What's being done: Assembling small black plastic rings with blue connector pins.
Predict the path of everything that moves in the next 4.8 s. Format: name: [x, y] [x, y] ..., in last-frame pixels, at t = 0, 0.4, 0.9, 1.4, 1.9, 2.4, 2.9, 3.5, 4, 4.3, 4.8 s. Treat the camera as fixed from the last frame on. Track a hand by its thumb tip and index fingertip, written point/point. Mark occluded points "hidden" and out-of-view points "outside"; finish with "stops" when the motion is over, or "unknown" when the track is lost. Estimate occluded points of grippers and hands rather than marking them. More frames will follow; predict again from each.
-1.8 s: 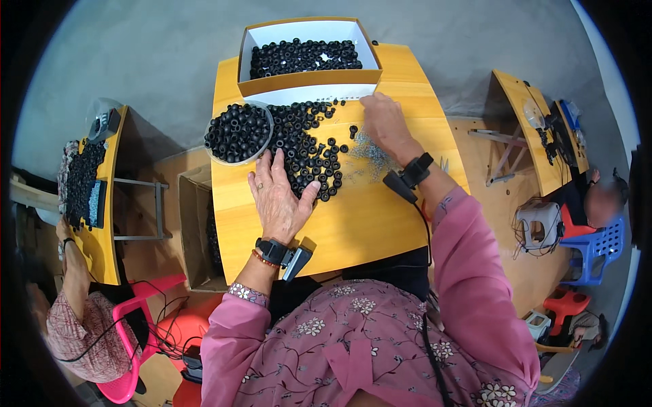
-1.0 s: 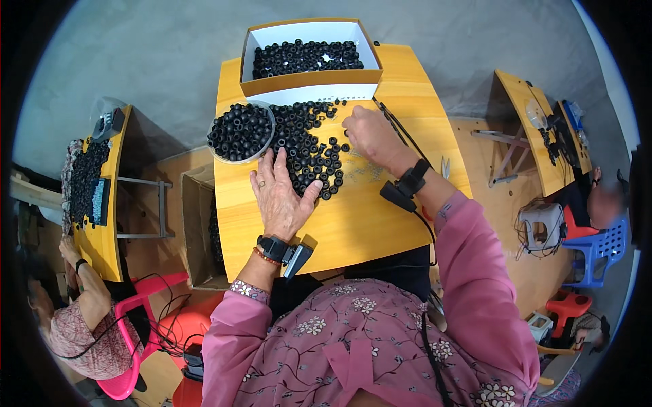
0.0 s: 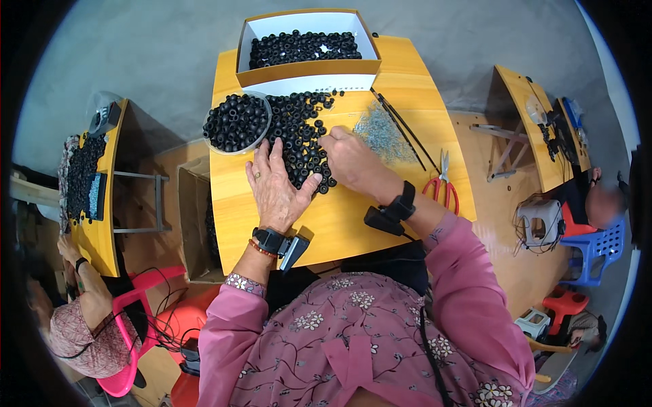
black plastic ring: hidden hidden hidden hidden hidden hidden hidden hidden [348, 154] [373, 148] [359, 191]
left hand: [315, 176]/[277, 142] [314, 179]/[276, 143] [317, 178]/[277, 143] [318, 179]/[277, 142] [320, 177]/[278, 140] [315, 175]/[279, 144] [325, 187]/[288, 143] [313, 175]/[283, 143] [304, 168]/[275, 144] [288, 165]/[269, 145] [264, 173]/[248, 155]
right hand: [334, 153]/[324, 145] [353, 105]/[343, 96] [343, 98]/[331, 91] [328, 114]/[310, 107] [330, 146]/[314, 139] [366, 150]/[359, 138] [339, 179]/[331, 169] [351, 152]/[346, 145] [353, 155]/[352, 147] [373, 153]/[376, 144] [362, 196]/[361, 185]

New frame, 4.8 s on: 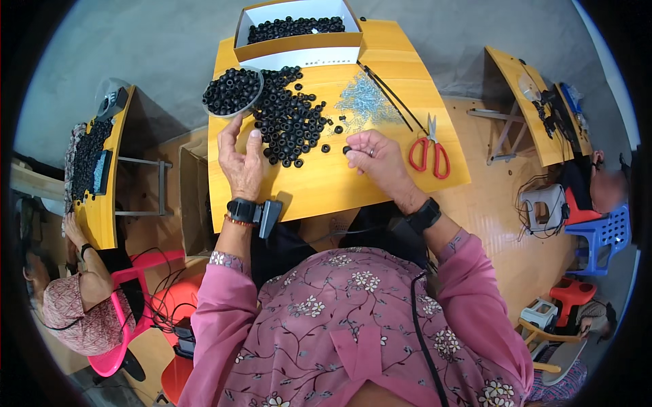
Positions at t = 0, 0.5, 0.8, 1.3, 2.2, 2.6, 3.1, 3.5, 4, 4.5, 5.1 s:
black plastic ring: [346, 150] [318, 169] [310, 165] [306, 169] [309, 169] [322, 176] [319, 177] [322, 177] [325, 177] [323, 175] [321, 174]
small blue connector pin: hidden hidden hidden [349, 129] [317, 165] [323, 173] stops
small black plastic plug: [342, 118] [342, 118] [342, 118] [342, 118] [342, 118] [342, 118] [342, 118] [342, 118] [344, 115] [339, 152] [340, 169]
left hand: [255, 132]/[242, 117] [324, 178]/[319, 166] [315, 172]/[311, 158] [311, 175]/[310, 165] [312, 173]/[306, 165] [324, 181]/[318, 173] [322, 180]/[317, 174] [325, 180]/[320, 174] [326, 181]/[323, 175] [325, 180]/[322, 172] [323, 178]/[319, 171]
right hand: [349, 153]/[349, 144] [323, 170]/[322, 169] [358, 131]/[356, 125] [353, 130]/[353, 126] [321, 162]/[319, 159] [326, 169]/[324, 166] [331, 183]/[326, 178] [351, 145]/[348, 139] [349, 114]/[344, 112] [342, 154]/[334, 145] [347, 172]/[338, 164]

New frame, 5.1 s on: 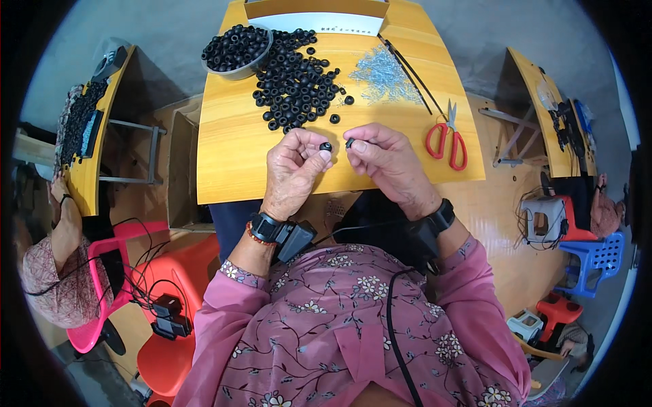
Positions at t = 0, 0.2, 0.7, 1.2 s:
small black plastic plug: [349, 142] [345, 144] [334, 143] [330, 143]
right hand: [358, 147]/[347, 137] [355, 146]/[344, 136] [341, 148]/[332, 136] [337, 147]/[328, 136]

